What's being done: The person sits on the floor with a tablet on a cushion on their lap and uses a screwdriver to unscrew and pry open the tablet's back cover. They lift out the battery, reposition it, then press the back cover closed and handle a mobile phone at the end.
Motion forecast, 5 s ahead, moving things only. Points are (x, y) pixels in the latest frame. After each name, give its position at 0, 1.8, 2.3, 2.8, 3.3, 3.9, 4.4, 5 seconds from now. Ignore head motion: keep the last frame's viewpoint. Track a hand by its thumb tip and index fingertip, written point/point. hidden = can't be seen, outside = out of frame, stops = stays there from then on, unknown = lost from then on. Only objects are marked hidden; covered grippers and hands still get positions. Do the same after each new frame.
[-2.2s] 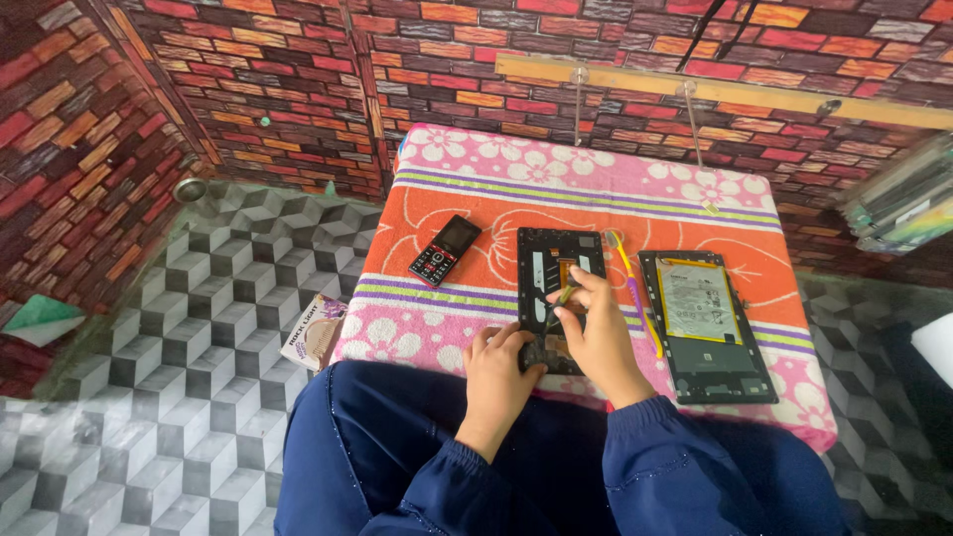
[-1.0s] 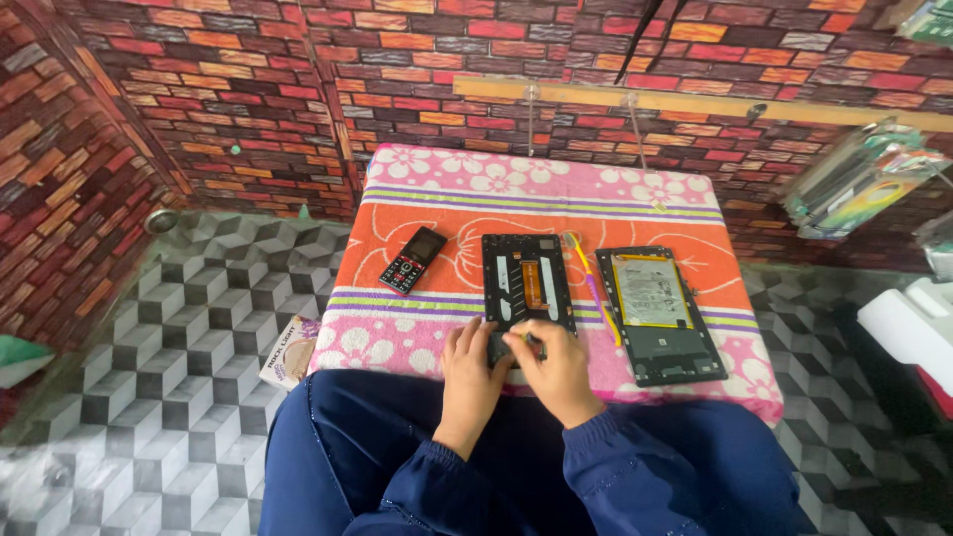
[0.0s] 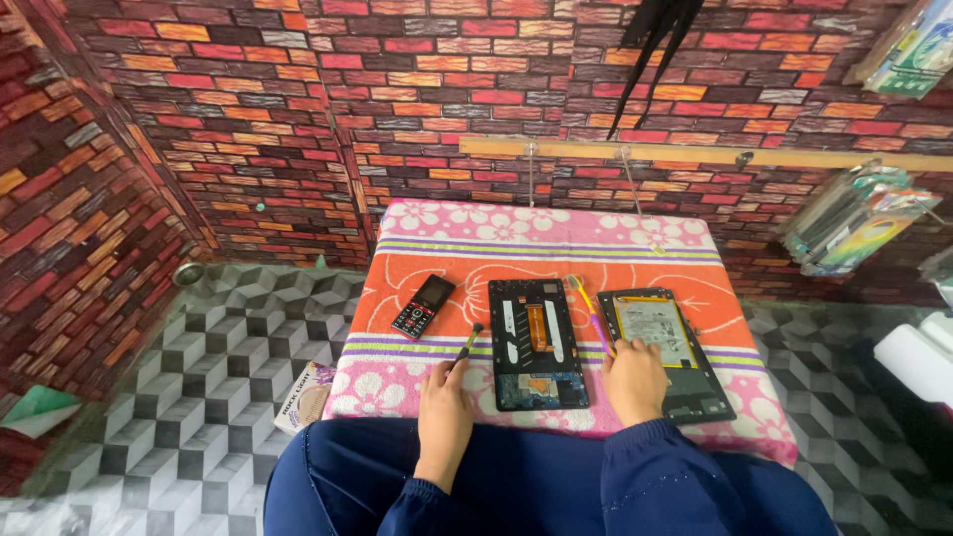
green and black screwdriver: (466, 347) (683, 407) (653, 383) (626, 379) (601, 394) (593, 401) (585, 408) (582, 418)
right hand: (607, 356)/(616, 348) (679, 399)/(662, 381) (631, 376)/(632, 367) (604, 373)/(598, 363) (577, 387)/(575, 373) (565, 391)/(566, 377) (559, 396)/(563, 379) (557, 399)/(558, 385)

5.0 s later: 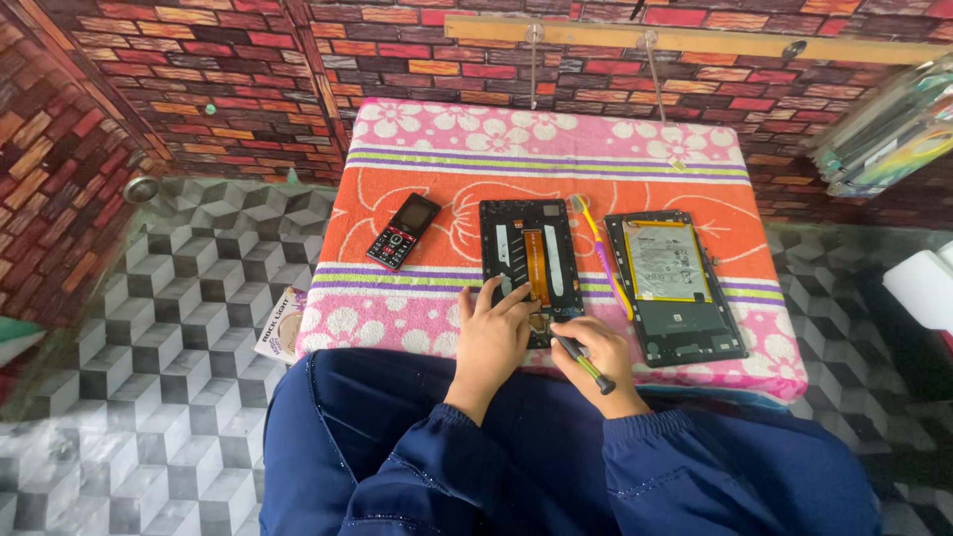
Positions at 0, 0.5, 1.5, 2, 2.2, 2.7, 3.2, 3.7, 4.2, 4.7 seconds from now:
green and black screwdriver: (584, 362) (586, 356) (590, 352) (595, 345) (605, 339) (595, 353) (593, 353) (587, 364) (589, 357) (585, 356)
left hand: (524, 317)/(534, 302) (525, 319)/(535, 303) (525, 319)/(533, 305) (527, 321)/(535, 301) (532, 320)/(539, 297) (542, 325)/(546, 303) stops
right hand: (556, 341)/(558, 326) (558, 339)/(563, 324) (558, 334)/(561, 322) (565, 329)/(568, 319) (577, 324)/(579, 315) (567, 333)/(571, 322) (564, 334)/(567, 323) (563, 338)/(567, 328) (560, 336)/(564, 324) (557, 336)/(559, 325)

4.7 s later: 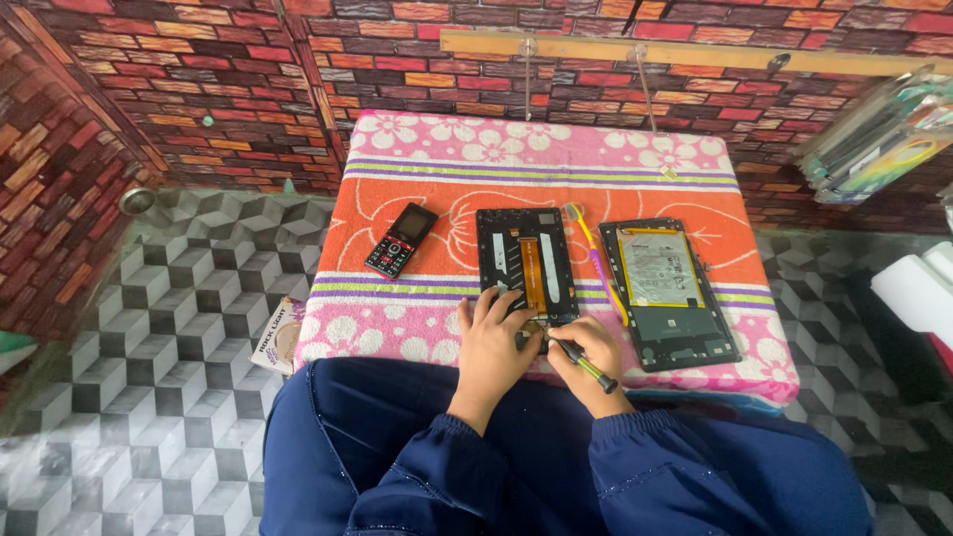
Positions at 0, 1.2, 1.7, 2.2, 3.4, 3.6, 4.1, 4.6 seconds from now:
green and black screwdriver: (582, 362) (584, 360) (679, 326) (526, 352) (441, 288) (442, 288) (442, 280) (437, 295)
silver battery with yellow edges: (658, 266) (658, 266) (658, 266) (658, 266) (661, 268) (662, 268) (697, 259) (565, 336)
left hand: (539, 335)/(532, 313) (540, 339)/(534, 311) (525, 346)/(524, 313) (534, 346)/(536, 320) (453, 330)/(457, 294) (451, 324)/(454, 295) (464, 306)/(468, 286) (528, 335)/(528, 317)
right hand: (554, 342)/(556, 331) (558, 335)/(564, 326) (645, 293)/(657, 287) (578, 362)/(568, 308) (642, 295)/(703, 241) (640, 302)/(705, 237) (726, 247)/(766, 230) (590, 305)/(606, 264)

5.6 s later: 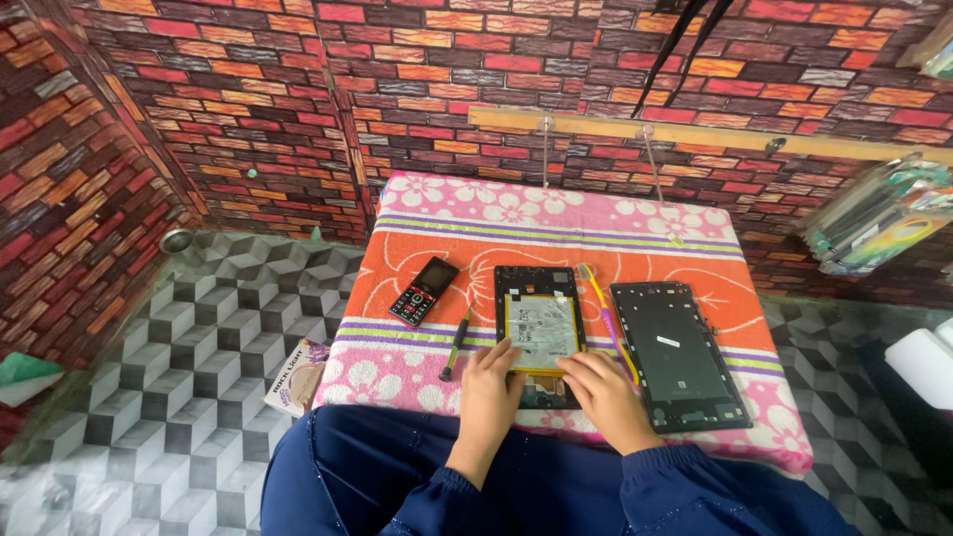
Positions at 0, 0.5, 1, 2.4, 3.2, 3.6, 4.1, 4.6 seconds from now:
gray tablet back cover: (677, 354) (677, 354) (677, 354) (677, 354) (675, 355) (685, 359) (655, 315) (574, 329)
left hand: (521, 373)/(515, 345) (515, 363)/(515, 342) (513, 362)/(512, 340) (520, 366)/(513, 339) (535, 376)/(519, 344) (533, 375)/(517, 343) (540, 367)/(538, 344) (543, 380)/(546, 348)
right hand: (567, 379)/(561, 361) (570, 367)/(565, 350) (574, 363)/(563, 348) (724, 361)/(738, 342) (734, 375)/(738, 370) (730, 357)/(739, 378) (716, 348)/(694, 350) (631, 371)/(616, 358)

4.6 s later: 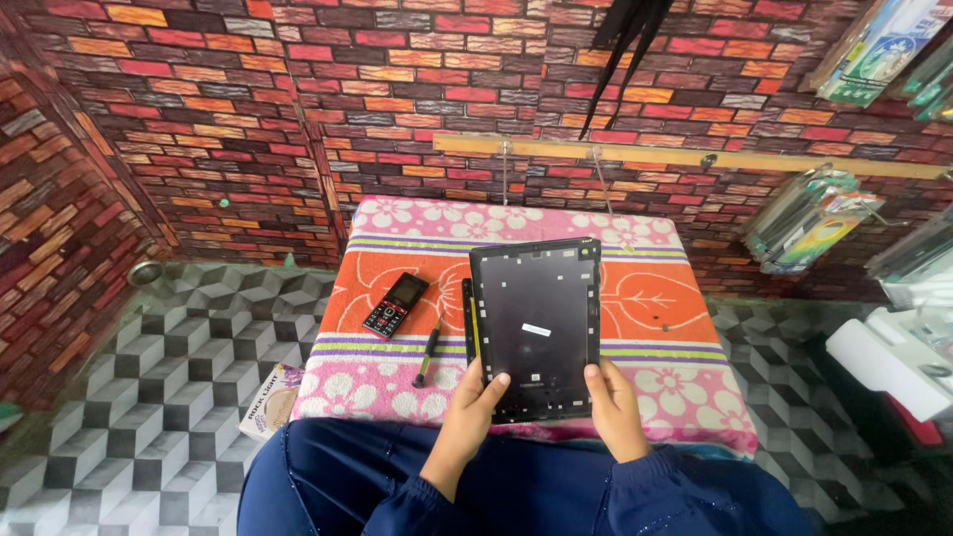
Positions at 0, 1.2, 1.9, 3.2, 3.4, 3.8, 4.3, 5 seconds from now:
black tablet body: (469, 325) (469, 325) (469, 325) (469, 325) (469, 325) (469, 325) (485, 326) (507, 329)
gray tablet back cover: (536, 331) (624, 387) (506, 345) (544, 427) (519, 374) (517, 338) (510, 337) (507, 338)
left hand: (507, 374)/(509, 346) (562, 405)/(560, 401) (528, 389)/(553, 398) (457, 366)/(476, 367) (451, 346)/(464, 338) (491, 371)/(478, 332) (483, 374)/(479, 346) (484, 380)/(484, 354)
right hand: (586, 362)/(573, 352) (586, 379)/(601, 326) (597, 382)/(593, 347) (603, 411)/(576, 381) (571, 381)/(560, 353) (550, 354)/(553, 331) (543, 356)/(549, 330) (549, 375)/(549, 353)

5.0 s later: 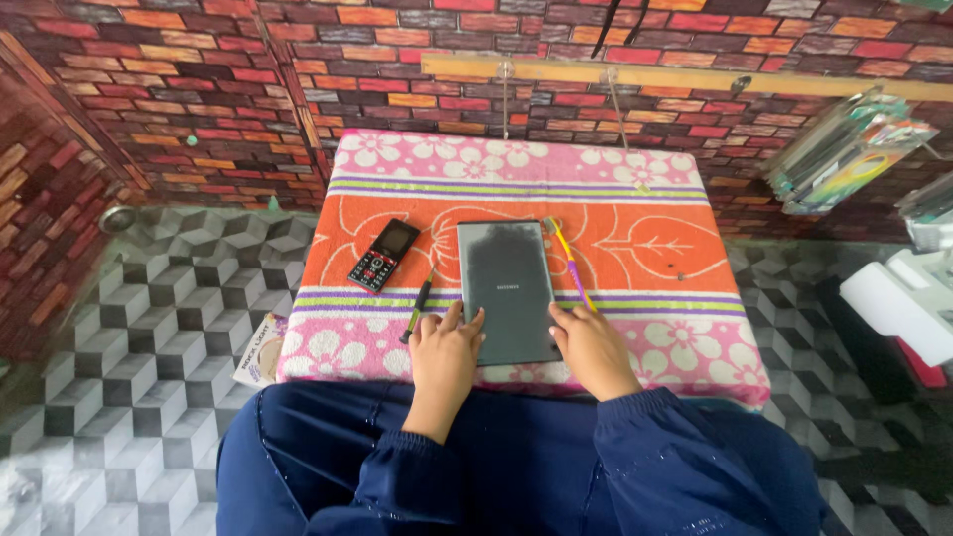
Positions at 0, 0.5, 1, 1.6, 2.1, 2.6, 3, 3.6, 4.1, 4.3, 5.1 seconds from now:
black tablet body: (506, 293) (514, 357) (514, 333) hidden hidden hidden hidden hidden hidden hidden hidden
gray tablet back cover: (506, 292) (505, 294) (506, 287) (572, 310) (577, 352) (562, 377) (538, 401) (554, 341) (508, 368) (508, 369) (529, 347)
left hand: (481, 339)/(482, 310) (481, 309)/(459, 285) (488, 310)/(487, 320) (497, 352)/(501, 322) (517, 377)/(512, 344) (516, 385)/(512, 344) (530, 391)/(541, 361) (517, 346)/(509, 320) (575, 389)/(562, 358) (578, 393)/(568, 366) (511, 350)/(489, 330)
right hand: (552, 333)/(553, 308) (546, 331)/(552, 302) (549, 334)/(552, 300) (618, 313)/(671, 252) (622, 351)/(629, 319) (598, 386)/(608, 358) (600, 386)/(616, 342) (613, 366)/(618, 345) (577, 382)/(581, 360) (577, 385)/(578, 362) (578, 361)/(586, 339)

